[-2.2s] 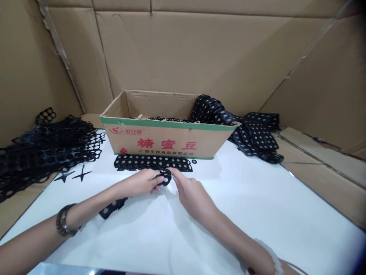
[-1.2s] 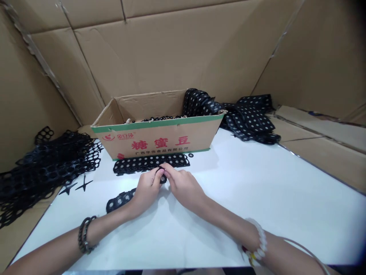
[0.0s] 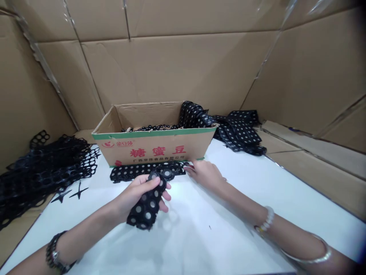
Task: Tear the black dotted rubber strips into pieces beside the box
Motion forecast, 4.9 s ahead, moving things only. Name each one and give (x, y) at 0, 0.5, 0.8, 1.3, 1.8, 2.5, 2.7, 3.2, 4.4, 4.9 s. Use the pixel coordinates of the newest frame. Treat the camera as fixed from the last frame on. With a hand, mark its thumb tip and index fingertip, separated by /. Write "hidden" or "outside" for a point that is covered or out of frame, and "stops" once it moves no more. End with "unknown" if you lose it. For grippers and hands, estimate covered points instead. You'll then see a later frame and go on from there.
black dotted rubber strip: (150, 202) (152, 210) (149, 209) (146, 210) (148, 212) (149, 217) (148, 215) (150, 201) (153, 204) (153, 206)
thin pointed metal tool: (189, 167) (188, 161) (187, 114) (173, 180) (170, 186) hidden hidden hidden hidden hidden
left hand: (161, 178)/(167, 189) (163, 192)/(162, 195) (163, 188)/(159, 195) (159, 183)/(159, 193) (160, 184)/(157, 194) (159, 188)/(155, 197) (158, 184)/(155, 194) (157, 183)/(153, 192) (158, 186)/(157, 197) (159, 190)/(153, 197)
right hand: (188, 167)/(192, 168) (191, 159)/(192, 159) (181, 120)/(185, 115) (176, 184)/(168, 177) (177, 192)/(167, 184) (167, 194)/(162, 186) (170, 190)/(165, 189) (174, 174)/(174, 181) (173, 192)/(168, 192) (169, 191)/(165, 187)

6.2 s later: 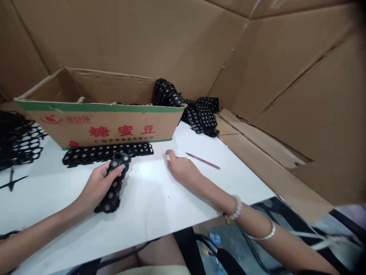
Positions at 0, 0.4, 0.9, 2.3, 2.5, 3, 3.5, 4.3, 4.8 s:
black dotted rubber strip: (114, 184) (113, 183) (116, 181) (92, 195) (117, 183) (109, 196) (108, 198) (108, 198) (101, 199)
thin pointed metal tool: (203, 160) (203, 160) (203, 160) (192, 158) (160, 152) (136, 156) (139, 157) hidden hidden
left hand: (124, 166)/(118, 174) (120, 164)/(118, 171) (121, 170)/(123, 172) (103, 189)/(95, 198) (128, 174)/(123, 183) (134, 177)/(135, 187) (134, 170)/(129, 182) (129, 168)/(122, 183) (128, 167)/(120, 179)
right hand: (170, 162)/(167, 156) (141, 146)/(141, 143) (145, 144)/(144, 141) (189, 158)/(192, 162) (161, 155)/(156, 153) (138, 158)/(137, 165) (139, 161)/(141, 170) (147, 178)/(140, 178) (144, 175)/(135, 175)

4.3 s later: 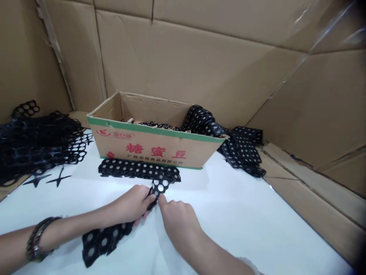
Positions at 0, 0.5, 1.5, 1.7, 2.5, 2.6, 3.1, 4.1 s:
thin pointed metal tool: hidden hidden (168, 181) (157, 189) (158, 186) (158, 186) (159, 184) (156, 194)
left hand: (158, 193)/(147, 208) (157, 191)/(147, 203) (154, 187)/(153, 196) (156, 187)/(156, 199) (150, 189)/(145, 201) (150, 187)/(144, 198) (151, 185)/(145, 196) (149, 189)/(142, 200)
right hand: (173, 210)/(164, 206) (170, 204)/(159, 201) (171, 189)/(171, 196) (164, 195)/(164, 200) (166, 201)/(157, 195) (169, 200)/(160, 192) (173, 197)/(163, 191) (171, 209)/(163, 208)

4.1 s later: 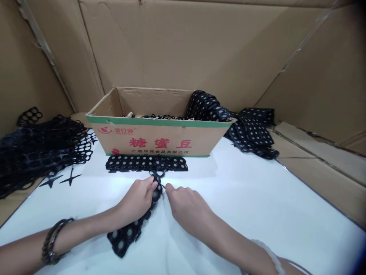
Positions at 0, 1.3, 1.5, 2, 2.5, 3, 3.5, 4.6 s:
black dotted rubber strip: (143, 215) (145, 205) (144, 206) (148, 209) (147, 208) (147, 203) (144, 202) (150, 201)
thin pointed metal tool: (164, 186) (170, 178) (163, 180) (159, 184) (163, 177) (178, 170) (164, 188) (166, 176)
left hand: (157, 181)/(150, 193) (161, 184)/(157, 190) (159, 184)/(158, 190) (155, 184)/(151, 195) (155, 183)/(149, 194) (162, 194)/(160, 199) (161, 188)/(161, 196) (159, 180)/(158, 191)
right hand: (181, 199)/(172, 199) (175, 181)/(177, 193) (168, 186)/(171, 195) (175, 197)/(166, 195) (180, 187)/(171, 184) (179, 175)/(183, 187) (173, 193)/(173, 199) (181, 187)/(173, 184)

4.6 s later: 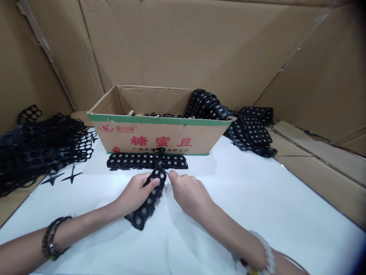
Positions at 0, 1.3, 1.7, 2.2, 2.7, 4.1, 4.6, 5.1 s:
thin pointed metal tool: (167, 173) (164, 180) (164, 180) (164, 179) (172, 181) hidden (163, 180) (167, 177)
left hand: (160, 177)/(159, 188) (158, 178)/(158, 190) (156, 183)/(153, 194) (156, 180)/(153, 192) (161, 181)/(157, 192) (158, 183)/(151, 193) stops
right hand: (182, 184)/(174, 181) (169, 185)/(172, 192) (173, 191)/(165, 188) (169, 180)/(170, 188) (173, 179)/(180, 194) (178, 193)/(168, 189) (176, 188)/(169, 185) (171, 180)/(172, 182)

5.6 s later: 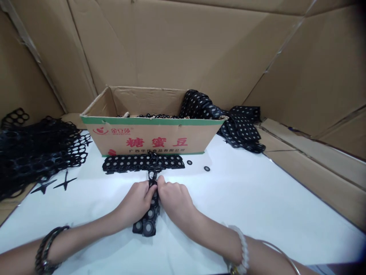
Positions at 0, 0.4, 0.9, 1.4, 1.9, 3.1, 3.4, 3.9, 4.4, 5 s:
black dotted rubber strip: (153, 203) (150, 198) (152, 199) (154, 192) (157, 191) (160, 196) (159, 196) (158, 195) (158, 197) (158, 200)
thin pointed metal tool: (164, 176) (164, 174) (177, 170) (210, 167) (194, 158) (179, 172) (180, 175) (168, 181) (167, 184) hidden
small black rubber ring: (206, 168) (206, 168) (206, 168) (207, 170) (190, 162) hidden hidden hidden hidden hidden
left hand: (156, 184)/(149, 197) (158, 183)/(151, 193) (162, 188)/(160, 185) (160, 182)/(156, 187) (163, 190)/(161, 187) (162, 188)/(167, 190) (163, 188)/(165, 192) (157, 181)/(163, 189) (157, 182)/(162, 192) (156, 188)/(153, 200)
right hand: (169, 188)/(162, 187) (167, 177)/(170, 188) (178, 169)/(179, 173) (208, 171)/(207, 168) (189, 160)/(188, 158) (168, 179)/(168, 174) (169, 183)/(166, 181) (175, 183)/(167, 183) (176, 189)/(176, 193) (176, 198)/(164, 193)

